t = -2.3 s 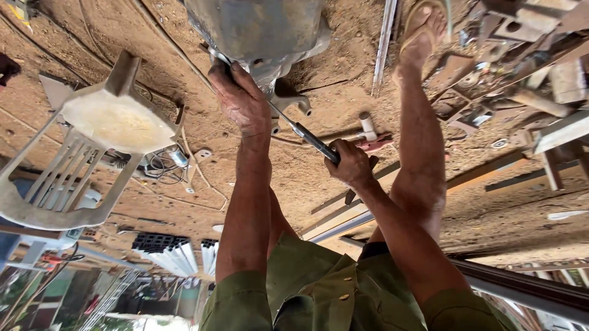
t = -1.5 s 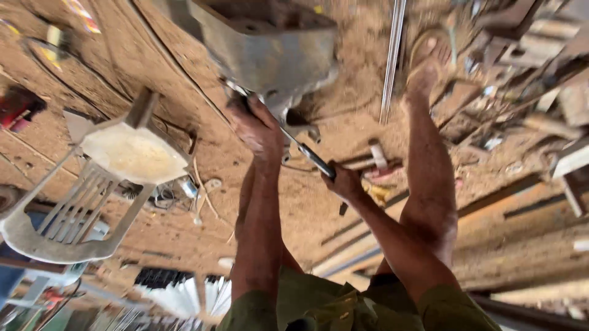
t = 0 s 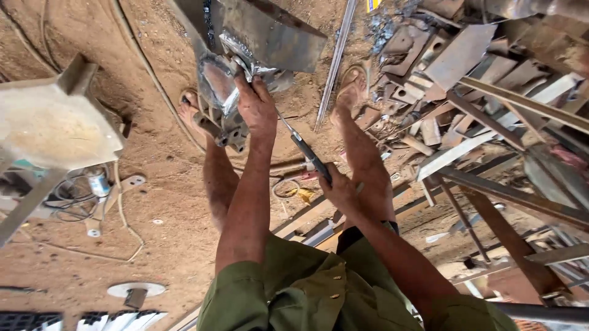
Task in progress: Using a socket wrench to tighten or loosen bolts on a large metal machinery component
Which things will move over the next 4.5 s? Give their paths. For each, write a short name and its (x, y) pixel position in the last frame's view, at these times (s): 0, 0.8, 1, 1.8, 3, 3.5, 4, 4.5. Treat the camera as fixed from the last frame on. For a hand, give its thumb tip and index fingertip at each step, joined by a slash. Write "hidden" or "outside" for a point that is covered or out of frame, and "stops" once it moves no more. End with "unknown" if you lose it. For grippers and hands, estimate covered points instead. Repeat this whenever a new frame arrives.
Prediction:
socket wrench with black extension handle: (295, 137) (277, 137) (274, 136) (267, 136) (258, 136) (287, 139) (285, 136) (278, 136)
left hand: (254, 77)/(238, 63) (239, 73)/(219, 64) (239, 74)/(217, 66) (234, 81)/(213, 71) (232, 82)/(211, 75) (246, 75)/(234, 69) (246, 70)/(235, 68) (234, 73)/(222, 70)
right hand: (318, 175)/(322, 171) (300, 169)/(307, 166) (296, 167)/(304, 165) (284, 166)/(292, 161) (271, 167)/(276, 165) (314, 191)/(321, 186) (308, 173)/(314, 170) (303, 172)/(308, 169)

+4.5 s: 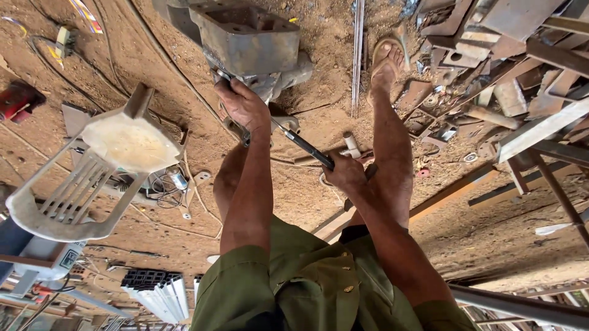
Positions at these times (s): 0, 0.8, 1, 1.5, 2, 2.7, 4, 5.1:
socket wrench with black extension handle: (289, 134) (288, 134) (287, 135) (289, 138) (293, 128) (278, 126) (291, 121) (287, 128)
left hand: (234, 81)/(226, 79) (234, 82)/(226, 80) (236, 80)/(228, 80) (229, 90)/(227, 86) (236, 73)/(234, 70) (228, 71)/(228, 69) (246, 81)/(239, 75) (224, 69)/(218, 68)
right hand: (322, 168)/(329, 164) (320, 166)/(326, 162) (317, 168)/(324, 163) (329, 182)/(338, 176) (331, 180)/(341, 172) (319, 184)/(325, 177) (324, 168)/(332, 156) (317, 165)/(325, 159)

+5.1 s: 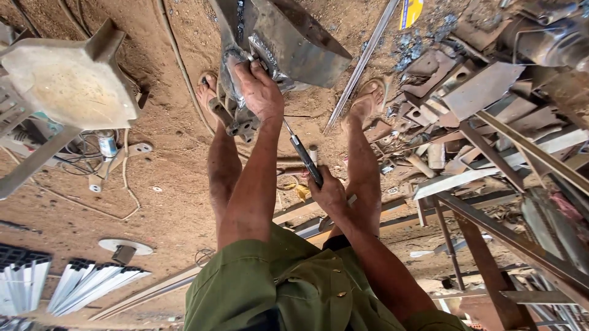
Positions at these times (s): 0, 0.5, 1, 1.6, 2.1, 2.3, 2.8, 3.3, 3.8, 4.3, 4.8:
socket wrench with black extension handle: (294, 139) (285, 136) (282, 131) (281, 143) (278, 146) (278, 144) (274, 141) (274, 139) (258, 60) (259, 58) (295, 141)
left hand: (253, 65)/(243, 58) (251, 69)/(249, 67) (252, 71)/(243, 65) (263, 80)/(255, 67) (265, 79)/(254, 65) (264, 77)/(254, 63) (260, 75)/(250, 63) (258, 76)/(249, 64) (263, 72)/(250, 62) stops
right hand: (308, 178)/(315, 174) (296, 167)/(300, 165) (287, 161)/(297, 156) (295, 31)/(290, 38) (288, 36)/(285, 42) (286, 37)/(286, 41) (312, 47)/(304, 40) (303, 48)/(293, 44) (295, 39)/(294, 18) (341, 73)/(351, 69) (300, 159)/(304, 165)

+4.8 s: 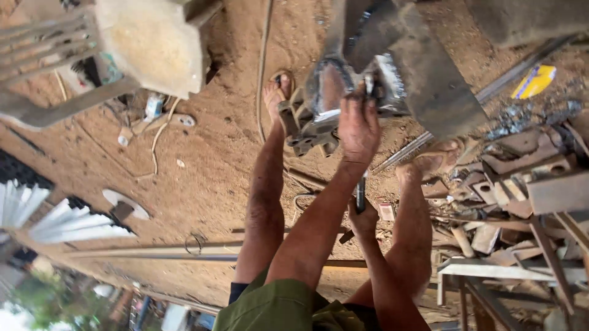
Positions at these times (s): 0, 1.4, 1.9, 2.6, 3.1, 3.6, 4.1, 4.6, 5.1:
socket wrench with black extension handle: (362, 182) (371, 176) (374, 178) (388, 220) (377, 210) (377, 212) (351, 152) (333, 146) (325, 149)
left hand: (371, 104)/(363, 86) (361, 88)/(357, 79) (362, 86)/(359, 78) (395, 160)/(389, 155) (374, 146)/(367, 143) (380, 151)/(373, 152) (362, 149)/(359, 146) (354, 148)/(350, 145) (355, 139)/(352, 135)
right hand: (350, 198)/(352, 206) (371, 273)/(385, 267) (374, 275)/(388, 270) (395, 284)/(440, 219) (378, 261)/(378, 246) (377, 255)/(375, 243) (354, 225)/(360, 219) (332, 196)/(339, 193) (323, 181)/(327, 179)

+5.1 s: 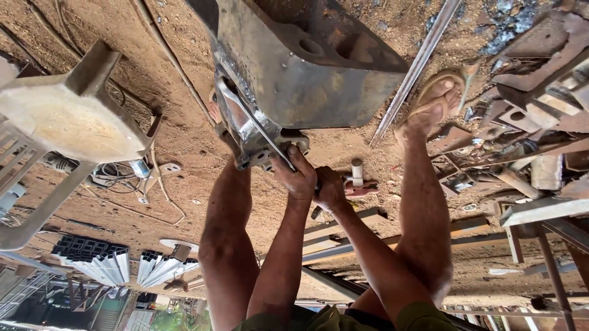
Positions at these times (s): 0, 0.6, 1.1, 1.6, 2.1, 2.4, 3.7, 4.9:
socket wrench with black extension handle: (282, 156) (290, 117) (309, 209) (307, 207) (316, 196) (313, 207) (330, 191) (328, 212)
left hand: (290, 143)/(285, 140) (273, 137)/(287, 142) (268, 149)/(290, 152) (264, 135)/(285, 144) (268, 137)/(290, 151) (265, 138)/(288, 147) (320, 134)/(306, 128) (277, 144)/(298, 154)
right hand: (307, 182)/(311, 178) (321, 204)/(331, 206) (318, 254)/(334, 253) (351, 320)/(378, 304) (362, 298)/(378, 283) (357, 313)/(383, 299) (333, 302)/(343, 288) (342, 248)/(347, 237)

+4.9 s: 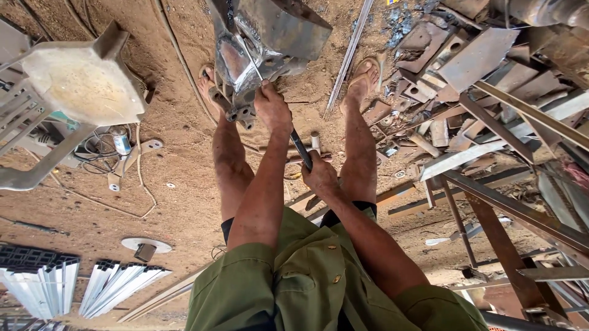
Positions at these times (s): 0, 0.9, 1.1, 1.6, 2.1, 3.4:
socket wrench with black extension handle: (294, 134) (261, 84) (263, 85) (269, 89) (280, 79) (260, 148)
left hand: (262, 82)/(274, 91) (264, 86)/(273, 89) (265, 86)/(273, 88) (268, 89)/(275, 88) (270, 85)/(278, 86) (231, 129)/(243, 131)
right hand: (304, 164)/(307, 158) (294, 153)/(298, 150) (292, 150)/(297, 148) (290, 148)/(295, 142) (299, 149)/(301, 152) (294, 186)/(301, 184)

